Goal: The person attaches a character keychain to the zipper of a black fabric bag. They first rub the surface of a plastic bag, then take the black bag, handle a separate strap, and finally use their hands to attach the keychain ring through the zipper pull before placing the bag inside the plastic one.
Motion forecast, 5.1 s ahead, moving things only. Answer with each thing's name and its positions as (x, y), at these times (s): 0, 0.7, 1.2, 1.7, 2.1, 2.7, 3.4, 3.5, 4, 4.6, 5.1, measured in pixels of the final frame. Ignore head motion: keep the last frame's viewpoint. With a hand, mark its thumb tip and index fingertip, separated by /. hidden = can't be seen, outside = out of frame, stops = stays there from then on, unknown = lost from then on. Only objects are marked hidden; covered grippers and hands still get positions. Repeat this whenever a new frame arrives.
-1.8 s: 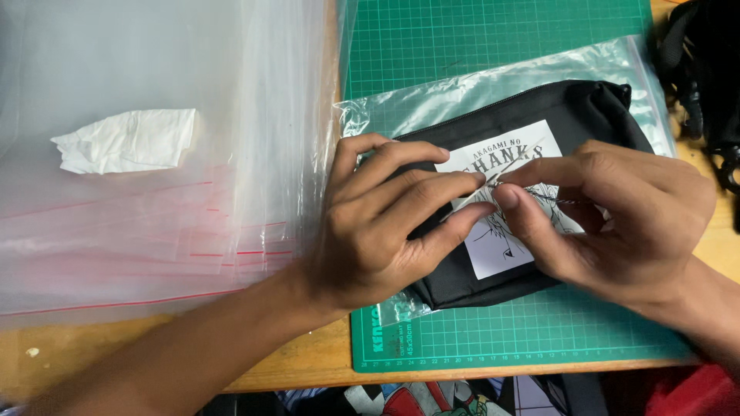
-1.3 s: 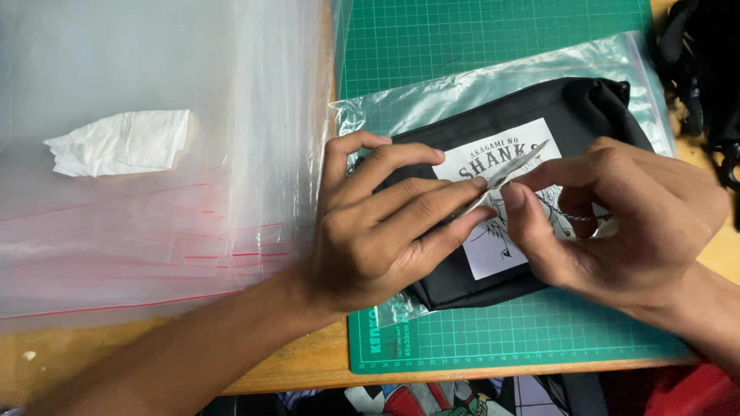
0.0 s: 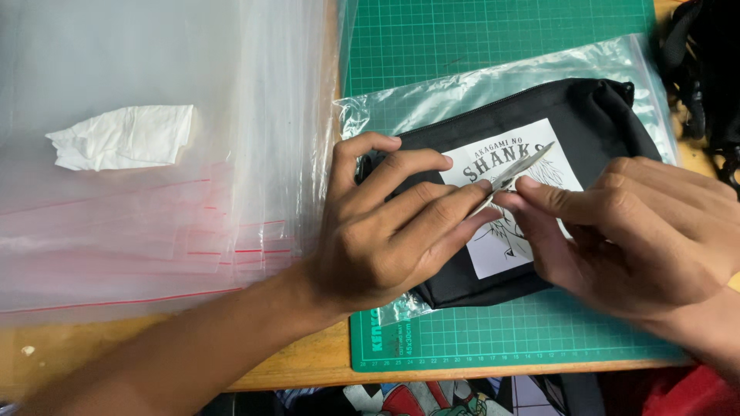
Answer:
skull and crossbones tag with cord: (509, 177) (497, 178) (503, 174) (498, 177) (504, 173) (503, 169) (468, 166) (459, 161) (451, 158) (445, 153) (449, 159)
left hand: (501, 199)/(479, 187) (495, 194)/(474, 186) (495, 194)/(478, 185) (495, 192)/(475, 180) (492, 192)/(480, 182) (495, 186)/(509, 177) (461, 176)/(482, 179) (457, 171)/(480, 179) (444, 164)/(483, 171) (449, 152)/(470, 162) (433, 157)/(477, 155)
right hand: (508, 191)/(531, 189) (497, 176)/(519, 177) (506, 177)/(528, 175) (510, 175)/(523, 175) (512, 178)/(528, 178) (519, 183)/(529, 154) (497, 188)/(507, 179) (497, 192)/(511, 186) (530, 166)/(535, 173) (575, 119)/(587, 126) (614, 111)/(632, 109)

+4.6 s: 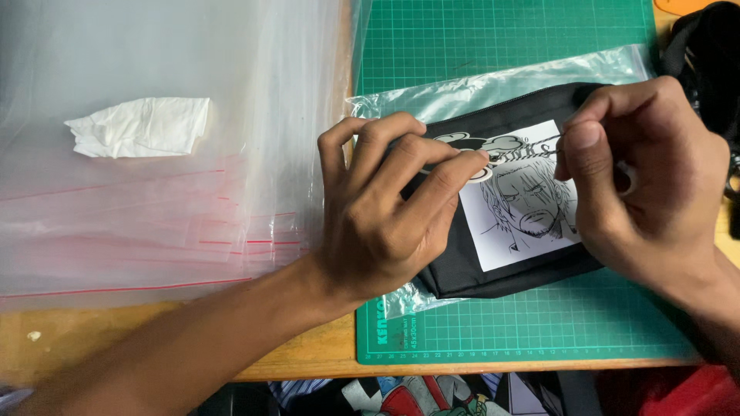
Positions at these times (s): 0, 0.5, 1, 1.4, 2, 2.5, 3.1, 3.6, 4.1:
left hand: (459, 148)/(479, 158) (443, 152)/(486, 151) (444, 160)/(487, 150) (451, 161)/(490, 152) (465, 155)/(493, 149) (452, 149)/(485, 141) stops
right hand: (578, 121)/(590, 128) (615, 113)/(632, 112) (536, 150)/(542, 109) (485, 203)/(519, 106) (524, 141)/(541, 140) (499, 223)/(522, 149) (559, 143)/(565, 134) (551, 138)/(570, 144) (578, 138)/(637, 91)

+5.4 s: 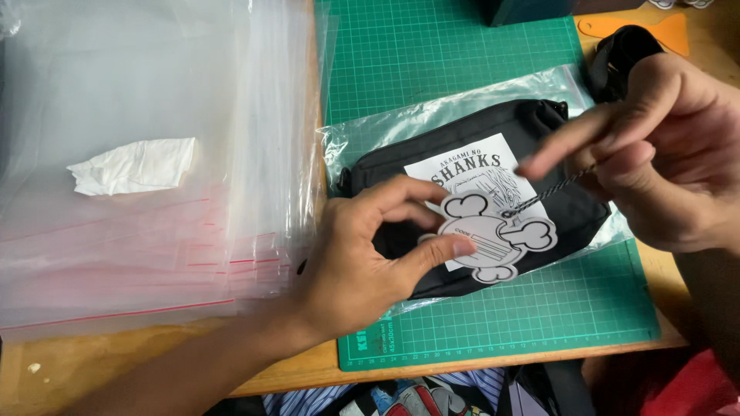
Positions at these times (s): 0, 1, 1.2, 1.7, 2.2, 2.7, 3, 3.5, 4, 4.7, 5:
skull and crossbones tag with cord: (486, 239) (665, 135) (668, 186) (658, 191) (656, 199) (689, 215) (703, 217) (653, 236) (609, 260) (584, 195) (573, 192)
black zipper bag with Shanks print: (474, 199) (474, 199) (474, 199) (464, 199) (459, 212) (459, 217) (462, 222) (463, 220) (459, 219) stops
left hand: (471, 246)/(446, 198) (487, 325)/(506, 268) (516, 341)/(507, 275) (560, 91)/(529, 92) (538, 112)/(538, 115) (508, 129)/(542, 119) (561, 127)/(550, 125) (560, 135)/(560, 136) (557, 166)/(555, 138) (555, 128)/(555, 123) (561, 122)/(555, 121)
right hand: (611, 144)/(618, 152) (675, 42)/(670, 70) (610, 115)/(587, 117) (594, 112)/(582, 126) (593, 126)/(562, 126) (616, 155)/(546, 122) (631, 150)/(589, 147) (614, 164)/(564, 125) (558, 180)/(532, 169) (570, 123)/(572, 113) (591, 111)/(578, 113)

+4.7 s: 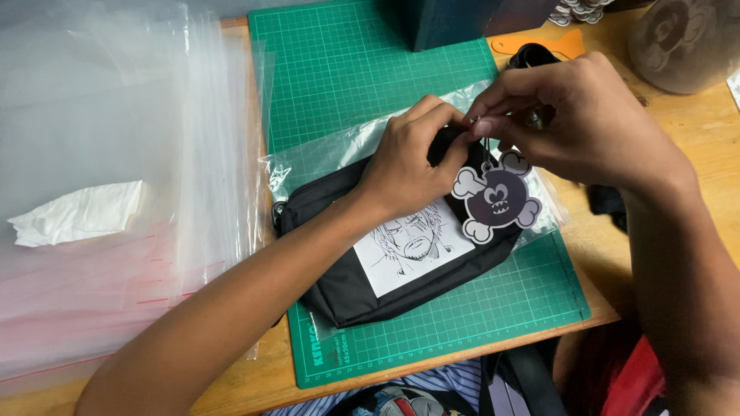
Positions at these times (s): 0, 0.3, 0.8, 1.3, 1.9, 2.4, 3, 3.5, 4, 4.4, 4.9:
skull and crossbones tag with cord: (496, 198) (491, 195) (491, 192) (490, 194) (482, 187) (482, 185) (477, 185) (475, 181) stops
left hand: (467, 140)/(467, 135) (470, 134)/(467, 133) (464, 133)/(466, 128) (462, 130)/(467, 127) (461, 129)/(463, 124) (462, 125)/(464, 119) (463, 125)/(467, 115) (453, 128)/(469, 112) (454, 124)/(453, 127) (456, 126)/(457, 124) (451, 114)/(447, 123)
right hand: (474, 135)/(475, 126) (494, 122)/(485, 125) (492, 128)/(485, 124) (499, 133)/(483, 123) (488, 122)/(486, 116) (475, 123)/(482, 123) (472, 124)/(478, 122) (466, 125)/(470, 123) stops

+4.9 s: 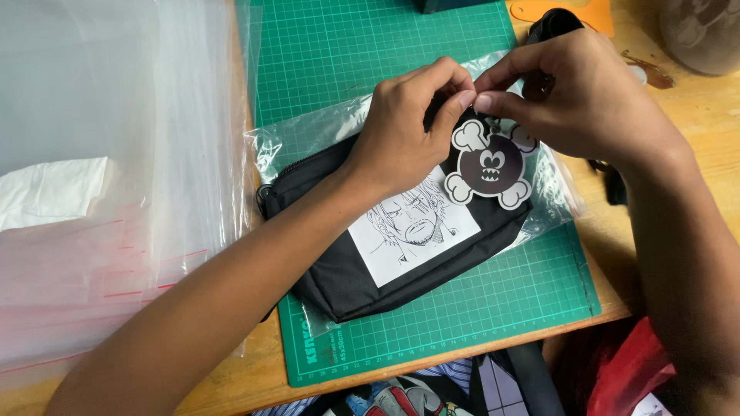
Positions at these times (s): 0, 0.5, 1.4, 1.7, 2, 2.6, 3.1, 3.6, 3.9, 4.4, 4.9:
skull and crossbones tag with cord: (490, 164) (486, 162) (472, 163) (494, 165) (509, 113) (456, 13) (458, 26) (488, 40) (507, 93) (491, 95) (475, 79)
left hand: (471, 90)/(465, 101) (476, 97)/(476, 96) (442, 107)/(493, 90) (449, 104)/(488, 103) (471, 102)/(486, 99) (464, 58)/(464, 46) (475, 75)/(471, 69) (465, 88)/(451, 69) (470, 91)/(445, 75) (457, 109)/(442, 78) (468, 104)/(440, 80)
right hand: (476, 102)/(481, 104) (476, 101)/(483, 106) (490, 93)/(489, 105) (490, 96)/(488, 110) (487, 99)/(483, 109) (473, 83)/(479, 83) (469, 82)/(491, 87) (482, 68)/(481, 83) (481, 83)/(499, 91) (468, 129)/(472, 121) (484, 103)/(489, 94)

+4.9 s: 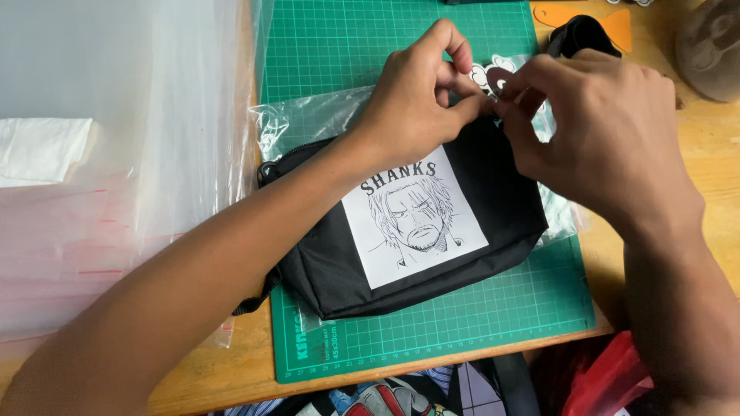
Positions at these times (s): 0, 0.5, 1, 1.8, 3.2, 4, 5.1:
skull and crossbones tag with cord: (497, 79) (507, 70) (503, 67) (510, 85) (529, 115) (533, 127) (531, 126)
left hand: (487, 104)/(462, 76) (486, 106)/(480, 86) (488, 102)/(480, 86) (484, 91)/(481, 97) (494, 115)/(485, 120) (495, 113)/(484, 112) (498, 113)/(490, 117)
right hand: (503, 105)/(509, 96) (497, 99)/(510, 83) (492, 99)/(512, 86) (507, 107)/(510, 96) (520, 121)/(509, 111) (516, 119)/(508, 114) (515, 113)/(517, 115)

